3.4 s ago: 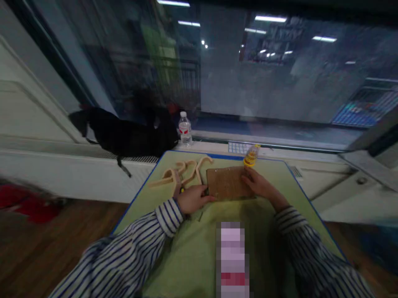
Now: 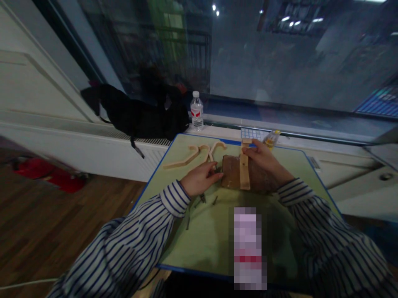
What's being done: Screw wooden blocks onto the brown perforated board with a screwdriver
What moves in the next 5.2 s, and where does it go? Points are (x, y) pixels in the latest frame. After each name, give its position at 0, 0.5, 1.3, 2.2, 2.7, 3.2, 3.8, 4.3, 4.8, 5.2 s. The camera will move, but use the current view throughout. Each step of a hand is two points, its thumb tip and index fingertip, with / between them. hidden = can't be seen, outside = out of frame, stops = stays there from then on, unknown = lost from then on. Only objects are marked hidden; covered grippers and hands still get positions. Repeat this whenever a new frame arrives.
brown perforated board: (250, 175) (248, 176) (248, 183) stops
curved wooden hook block: (244, 166) (244, 172) (245, 177) (238, 183) (234, 180) (233, 182) stops
left hand: (223, 175)/(220, 165) (230, 188)/(228, 172) (230, 195)/(227, 177) (224, 185)/(220, 184) (240, 213)/(236, 199) (238, 210)/(236, 205) (236, 211)/(233, 192) (225, 202)/(230, 190) (224, 197)/(231, 194) (221, 201)/(231, 191)
right hand: (241, 149)/(240, 145) (244, 154)/(243, 150) (246, 158)/(244, 154) (239, 159)/(237, 157) (236, 163)/(233, 158) (235, 164)/(230, 156) (233, 164)/(232, 164) (232, 165)/(231, 166) (232, 167)/(230, 164) (242, 168)/(238, 159)

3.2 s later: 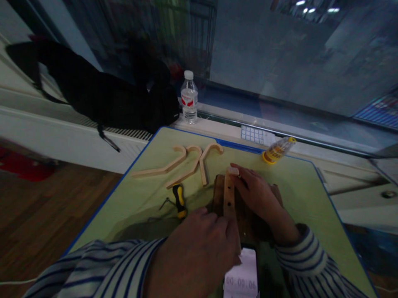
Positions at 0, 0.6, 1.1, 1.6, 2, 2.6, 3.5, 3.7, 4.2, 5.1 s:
brown perforated board: (246, 209) (246, 209) (246, 209) (246, 209) (246, 209) (249, 209) (247, 195) (246, 194) (241, 193) (241, 193)
curved wooden hook block: (229, 204) (229, 205) (229, 208) (229, 209) (229, 208) (232, 217) (247, 215) (248, 216) (246, 217) (245, 220)
left hand: (234, 257)/(232, 242) (231, 257)/(228, 221) (216, 238)/(224, 216) (215, 228)/(225, 221) (211, 237)/(226, 221) (213, 198)/(222, 187) (223, 213)/(217, 213) (224, 215)/(217, 215) (221, 218)/(208, 210) (206, 219)/(215, 201)
right hand: (234, 178)/(228, 166) (231, 178)/(229, 176) (230, 179)/(228, 178) (230, 181)/(226, 176) (243, 188)/(238, 173) (265, 236)/(249, 222) (277, 234)/(269, 206) (272, 238)/(268, 209) (273, 237)/(273, 206) (278, 251)/(272, 228)

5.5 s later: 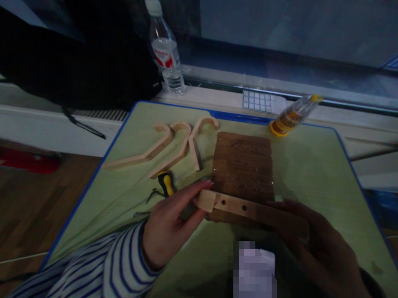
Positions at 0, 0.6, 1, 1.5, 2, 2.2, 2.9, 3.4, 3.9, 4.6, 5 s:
dark metal screw: (151, 266) (151, 266) (151, 266) (151, 266) (151, 266) (151, 266) (151, 266) (151, 266) hidden hidden (151, 237)
left hand: (204, 205)/(209, 184) (205, 207)/(209, 185) (204, 207)/(208, 186) (206, 206)/(209, 182) (207, 207)/(206, 178) (209, 210)/(203, 176) (214, 212)/(209, 180) (129, 212)/(136, 201) (162, 270)/(155, 249) (154, 258)/(159, 254) (142, 256)/(153, 236)
right hand: (284, 232)/(282, 205) (282, 228)/(287, 197) (281, 226)/(287, 194) (280, 225)/(286, 193) (275, 228)/(291, 191) (277, 228)/(298, 188) (270, 225)/(288, 183) (338, 217)/(337, 202) (269, 288)/(262, 262) (194, 240)/(194, 225) (177, 214)/(181, 196)

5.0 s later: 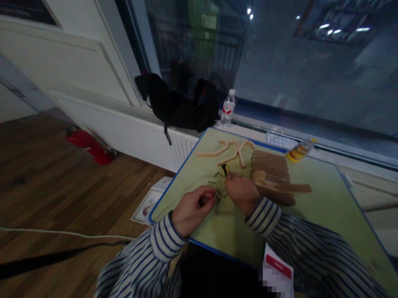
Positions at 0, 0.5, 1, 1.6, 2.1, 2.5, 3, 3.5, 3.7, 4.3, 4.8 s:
curved wooden hook block: (279, 186) (279, 186) (279, 186) (279, 186) (279, 186) (279, 186) (273, 185) (267, 184) (270, 185) (266, 187) (265, 187)
yellow and black screwdriver: (226, 172) (224, 171) (265, 159) (330, 165) (348, 179) (321, 179) (292, 186) (287, 181) (286, 177) (273, 178) (271, 179)
dark metal screw: (217, 193) (214, 189) (250, 225) (251, 210) (252, 200) (268, 189) (267, 186) (266, 183) stops
left hand: (213, 200)/(217, 194) (213, 191)/(215, 186) (222, 189)/(222, 185) (248, 227)/(246, 229) (252, 203)/(251, 201) (266, 194)/(264, 182) (268, 190)/(271, 177) (270, 190)/(269, 174) (260, 186)/(257, 172) (254, 185)/(254, 173) (253, 183)/(255, 174)
right hand: (225, 192)/(227, 183) (223, 182)/(224, 175) (267, 169)/(258, 159) (322, 175)/(318, 163) (333, 180)/(336, 175) (305, 188)/(302, 185) (277, 191)/(274, 190) (276, 188)/(275, 188) (278, 182)/(273, 181) (271, 183)/(266, 184) (270, 184)/(263, 183)

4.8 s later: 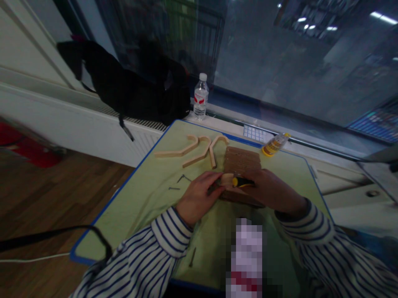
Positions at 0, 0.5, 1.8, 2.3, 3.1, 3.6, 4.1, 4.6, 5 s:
curved wooden hook block: (238, 189) (237, 189) (247, 187) stops
yellow and black screwdriver: (243, 182) (242, 183) (292, 164) (283, 170) (269, 174) (265, 173) stops
left hand: (224, 188)/(226, 176) (223, 188)/(225, 177) (225, 190)/(222, 174) (232, 191)/(233, 165) (230, 194)/(233, 171) stops
right hand: (242, 186)/(235, 185) (241, 188)/(234, 186) (288, 162)/(280, 163) (284, 171)/(292, 153) (269, 180)/(273, 166) (265, 180)/(268, 165) (265, 179)/(268, 166) stops

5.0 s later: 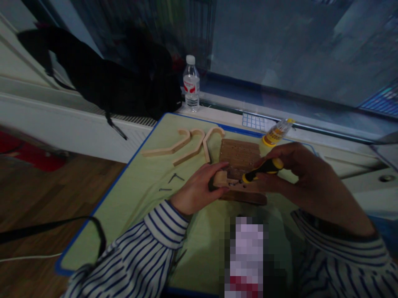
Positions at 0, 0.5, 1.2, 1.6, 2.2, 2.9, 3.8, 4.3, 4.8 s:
yellow and black screwdriver: (261, 171) (260, 172) (254, 172) (253, 172) (252, 171) (248, 167) (245, 168) (245, 166) (248, 165)
right hand: (260, 180)/(266, 160) (258, 179)/(263, 161) (255, 180)/(252, 164) (254, 180)/(244, 163) (251, 178)/(246, 160) (248, 176)/(245, 148) (242, 174)/(241, 155) (244, 175)/(239, 156) (243, 175)/(247, 151)

